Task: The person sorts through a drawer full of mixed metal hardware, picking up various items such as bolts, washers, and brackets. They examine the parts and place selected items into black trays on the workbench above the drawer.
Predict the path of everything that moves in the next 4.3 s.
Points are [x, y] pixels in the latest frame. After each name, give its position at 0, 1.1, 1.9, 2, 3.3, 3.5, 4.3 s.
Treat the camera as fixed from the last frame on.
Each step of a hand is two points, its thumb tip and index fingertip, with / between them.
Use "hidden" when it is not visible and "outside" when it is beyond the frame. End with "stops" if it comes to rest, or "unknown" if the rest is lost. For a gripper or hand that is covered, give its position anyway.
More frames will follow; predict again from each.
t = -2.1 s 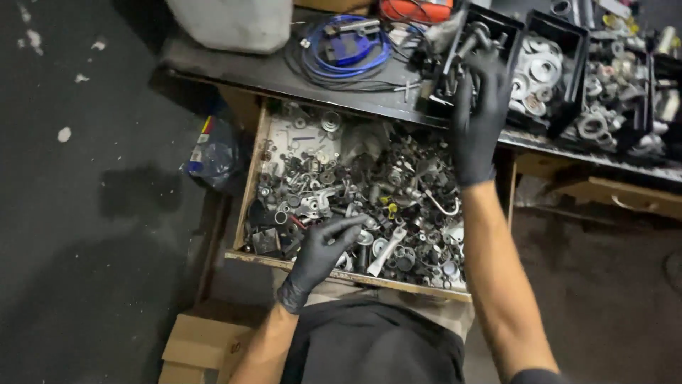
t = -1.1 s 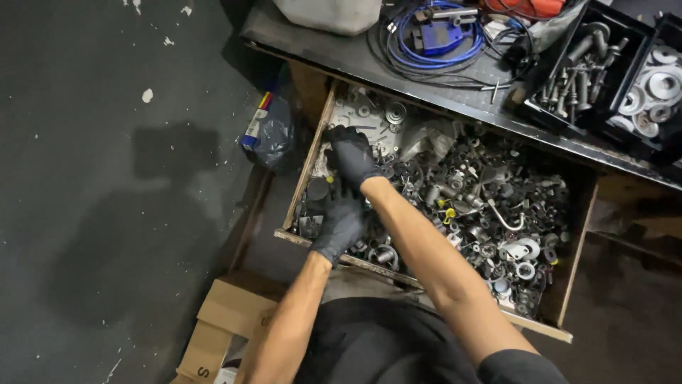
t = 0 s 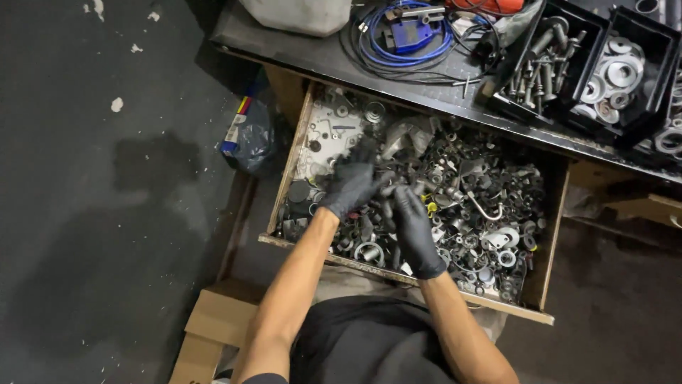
left hand: [394, 172]/[376, 147] [368, 202]/[332, 182] [365, 186]/[326, 170] [365, 177]/[349, 182] [352, 187]/[330, 184] [303, 174]/[303, 171] [368, 202]/[365, 181]
right hand: [399, 188]/[383, 193] [411, 200]/[405, 185] [432, 207]/[425, 198] [430, 207]/[421, 198] [446, 215]/[439, 204] [445, 215]/[434, 207] [431, 222]/[417, 208]

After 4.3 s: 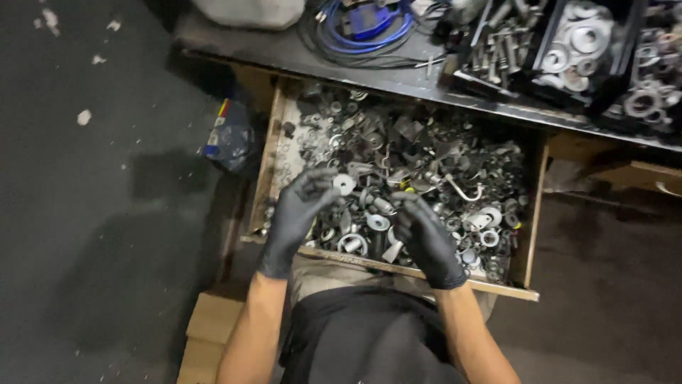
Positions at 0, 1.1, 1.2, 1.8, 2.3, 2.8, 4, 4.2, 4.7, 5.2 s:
small yellow-green plastic bag: hidden hidden hidden [334, 199] [389, 154] [417, 132] [305, 161] stops
flat silver washer: [343, 185] [384, 212] [382, 208] hidden hidden hidden [426, 208] [436, 213] [477, 222] [583, 245]
left hand: [339, 190]/[335, 170] [331, 217]/[327, 197] [334, 209]/[330, 192] [338, 200]/[311, 179] [401, 168]/[368, 158] [418, 146]/[396, 109] [343, 199]/[343, 185] [376, 209]/[386, 196] [455, 220]/[459, 217] outside
right hand: [407, 205]/[394, 193] [391, 209]/[382, 199] [388, 209]/[381, 197] [428, 198]/[420, 190] [436, 195]/[429, 189] [443, 203]/[436, 197] [434, 216]/[422, 191] [441, 218]/[433, 198] [482, 222]/[476, 216] [590, 249]/[586, 247]

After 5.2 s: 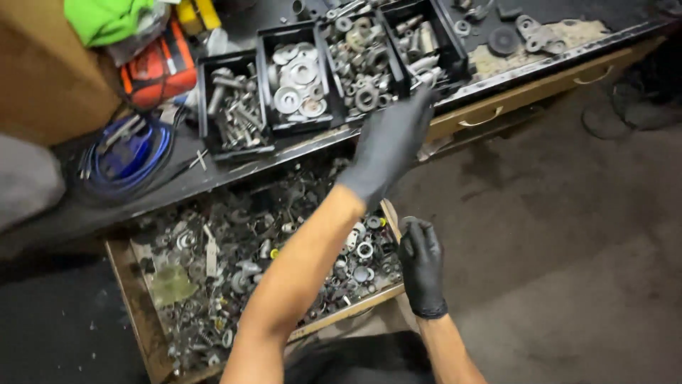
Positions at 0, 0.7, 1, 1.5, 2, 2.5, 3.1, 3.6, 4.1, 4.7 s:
flat silver washer: [408, 224] [382, 223] [326, 256] [279, 274] hidden hidden hidden hidden hidden hidden
left hand: [428, 110]/[434, 102] [349, 247]/[351, 232] [310, 276]/[309, 257] [275, 286]/[275, 264] [217, 315]/[230, 299] [215, 320]/[231, 302] [224, 320]/[236, 307] [209, 286]/[212, 286] [210, 284]/[211, 283] [197, 284]/[196, 280]
right hand: [415, 224]/[411, 224] [388, 221]/[381, 223] [333, 250]/[332, 255] [277, 275]/[284, 270] [313, 131]/[281, 128] [275, 187]/[266, 152] [380, 90]/[357, 41] [222, 285]/[219, 283] [241, 277]/[232, 272] [235, 284]/[233, 277]

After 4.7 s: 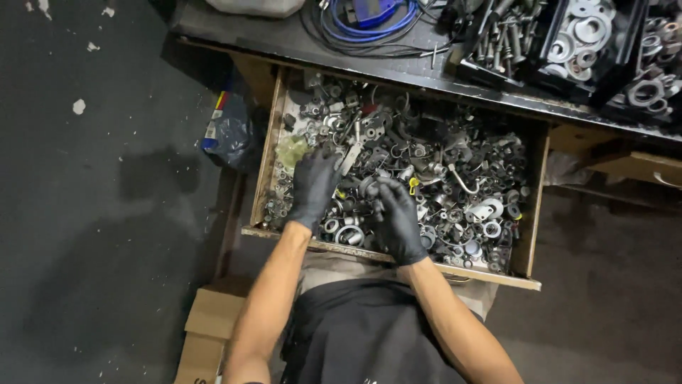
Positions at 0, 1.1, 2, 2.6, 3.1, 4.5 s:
handful of metal washers: [372, 189] [387, 196] [385, 203] [385, 205] [383, 206] [355, 206]
left hand: [352, 166]/[347, 162] [339, 146]/[332, 155] [309, 129]/[304, 138] [307, 150]/[310, 142] [297, 130]/[297, 132] [328, 173]/[321, 167]
right hand: [383, 186]/[379, 180] [400, 189]/[391, 186] [394, 203]/[379, 214] [398, 210]/[385, 218] [395, 209]/[379, 214] [374, 175]/[345, 179]

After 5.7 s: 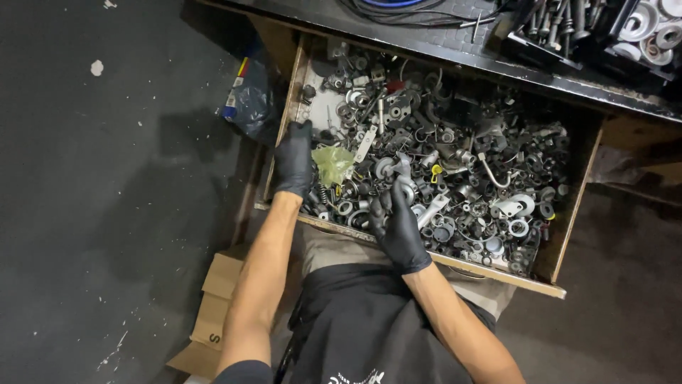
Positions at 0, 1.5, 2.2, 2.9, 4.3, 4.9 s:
handful of metal washers: [384, 205] [385, 193] [375, 194] [377, 197] [376, 189] [391, 197]
left hand: [305, 141]/[307, 123] [332, 135]/[326, 137] [332, 141]/[328, 132] [346, 117]/[346, 105] [372, 189]/[367, 190] [340, 130]/[339, 115]
right hand: [399, 178]/[388, 205] [400, 169]/[384, 179] [392, 167]/[373, 172] [389, 170]/[375, 188] [406, 163]/[369, 162] [395, 170]/[386, 167]

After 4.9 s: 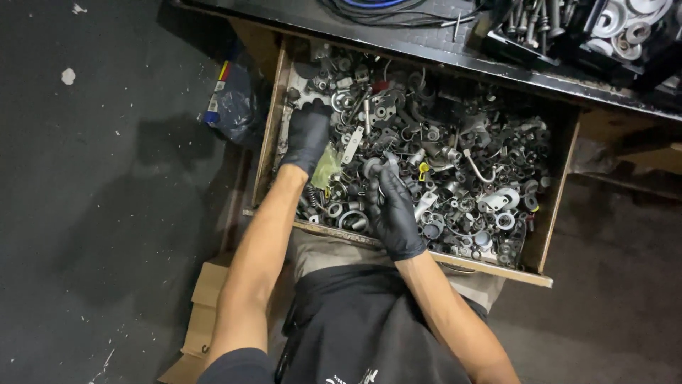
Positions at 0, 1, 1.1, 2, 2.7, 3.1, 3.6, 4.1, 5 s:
small yellow-green plastic bag: [326, 166] [326, 166] [326, 166] [326, 166] [326, 166] [340, 165] [374, 166] [323, 140] [323, 140]
flat white metal strip: [352, 145] [352, 145] [352, 145] [352, 145] [352, 145] [352, 145] [375, 119] [370, 128] [370, 128]
handful of metal washers: [380, 195] [371, 198] [371, 199] [371, 203] [352, 206] [362, 207] [366, 204] [373, 205] [374, 207]
left hand: [326, 130]/[324, 115] [314, 101]/[305, 93] [312, 97]/[309, 91] [318, 132]/[313, 124] [347, 197]/[349, 187] [338, 161]/[319, 139] [380, 175]/[381, 144] [295, 134]/[300, 133] [302, 137]/[300, 132]
right hand: [383, 168]/[374, 166] [373, 180]/[364, 173] [373, 180]/[366, 173] [372, 183]/[364, 176] [360, 179]/[340, 182] [366, 184]/[352, 186] [369, 180]/[354, 183] [377, 182]/[364, 185] [377, 183]/[362, 184]

